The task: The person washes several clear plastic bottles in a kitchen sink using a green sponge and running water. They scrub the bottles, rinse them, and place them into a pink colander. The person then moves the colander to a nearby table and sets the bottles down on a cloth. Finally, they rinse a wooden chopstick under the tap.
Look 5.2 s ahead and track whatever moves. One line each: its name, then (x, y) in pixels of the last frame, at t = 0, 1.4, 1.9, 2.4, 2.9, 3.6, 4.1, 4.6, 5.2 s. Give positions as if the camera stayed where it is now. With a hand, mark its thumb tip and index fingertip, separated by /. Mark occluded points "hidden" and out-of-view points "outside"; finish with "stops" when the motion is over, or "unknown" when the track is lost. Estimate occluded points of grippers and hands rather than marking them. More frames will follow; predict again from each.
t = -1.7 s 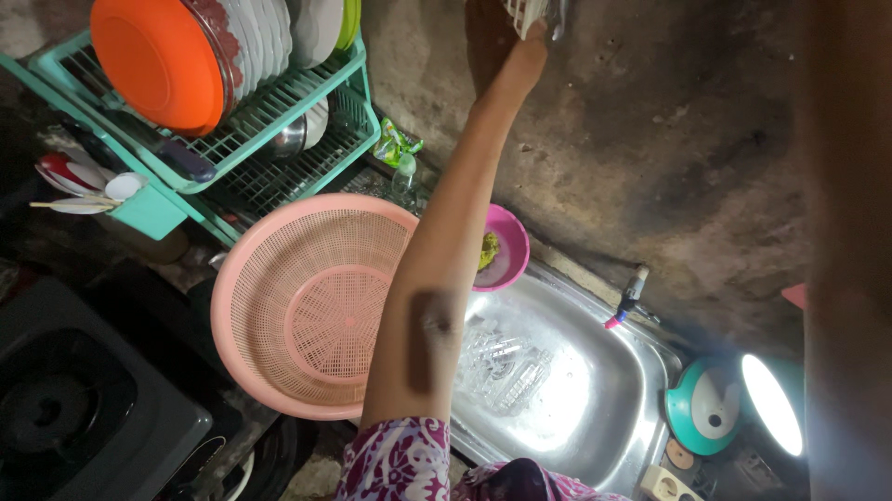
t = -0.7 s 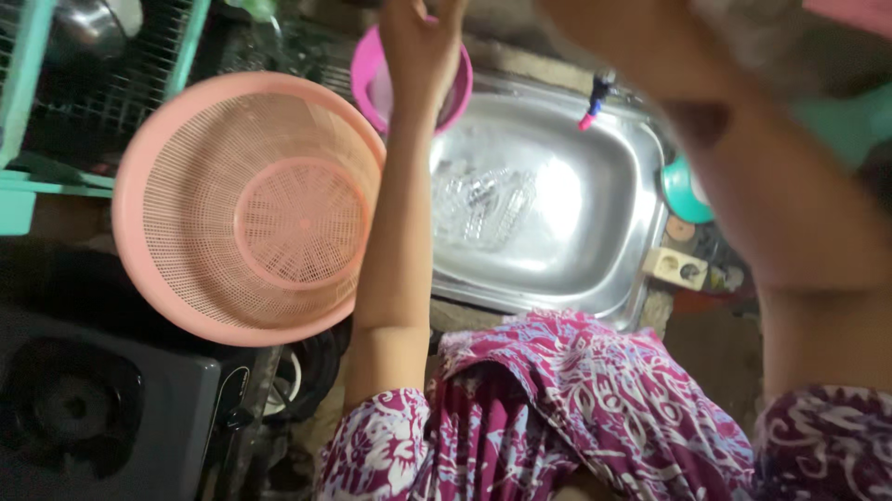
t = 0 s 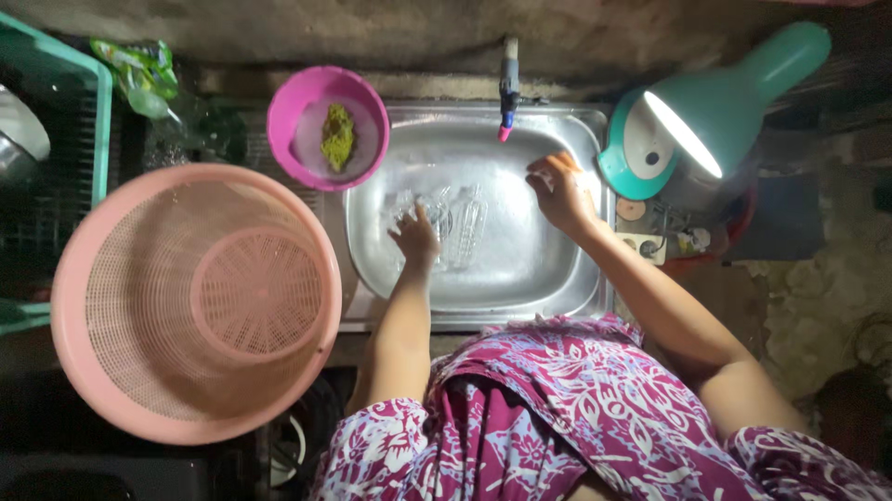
clear plastic bottle: (467, 228) (469, 150) (458, 148) (454, 153) (521, 177) (524, 192) (510, 206) (493, 173) (493, 169)
black tap handle: (528, 100) (525, 112) (528, 120) (527, 125) (527, 125) (527, 125) (527, 125) (523, 116) (525, 113)
left hand: (432, 234)/(414, 200) (485, 148)/(455, 169) (475, 140)/(450, 166) (469, 144)/(443, 177) (485, 142)/(494, 156) (494, 145)/(501, 153) (499, 156)/(495, 163) (509, 164)/(499, 160) (512, 161)/(498, 151)
right hand: (529, 180)/(532, 169) (530, 116)/(531, 121) (531, 147)/(540, 121) (487, 162)/(498, 137) (531, 186)/(546, 167) (543, 196)/(553, 184) (538, 190)/(547, 178) (531, 122)/(527, 106) (534, 121)/(527, 104)

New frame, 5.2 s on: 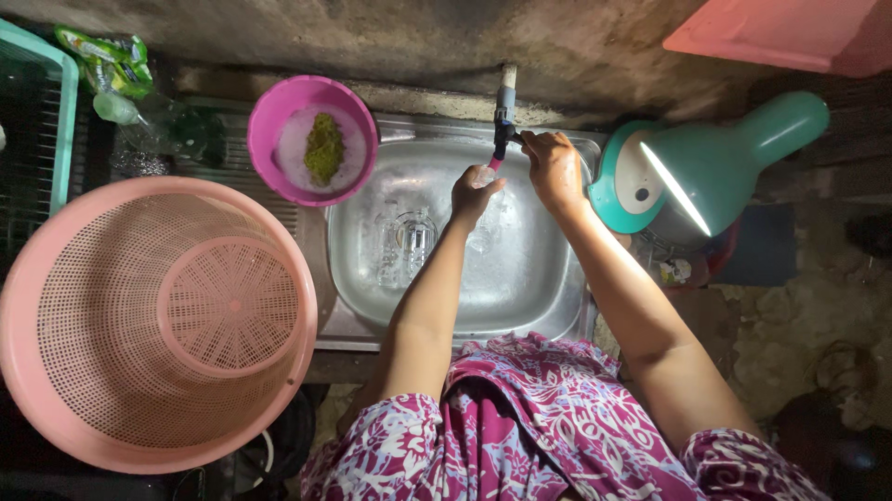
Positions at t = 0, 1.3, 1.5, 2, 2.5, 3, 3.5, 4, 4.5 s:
clear plastic bottle: (482, 189) (483, 187) (483, 187) (486, 205) (451, 184) (494, 186) (497, 214) (486, 194) (482, 193)
left hand: (503, 183)/(489, 169) (504, 182)/(488, 166) (503, 181)/(488, 166) (443, 166)/(452, 177) (403, 172)/(422, 181) (446, 160)/(467, 165) (490, 178)/(489, 181) (501, 181)/(496, 174) (497, 183)/(483, 172)
right hand: (527, 150)/(522, 133) (527, 152)/(521, 138) (527, 153)/(523, 137) (500, 210)/(513, 191) (465, 172)/(477, 159) (503, 190)/(520, 177) (505, 237)/(521, 217) (490, 217)/(501, 181) (483, 218)/(495, 181)

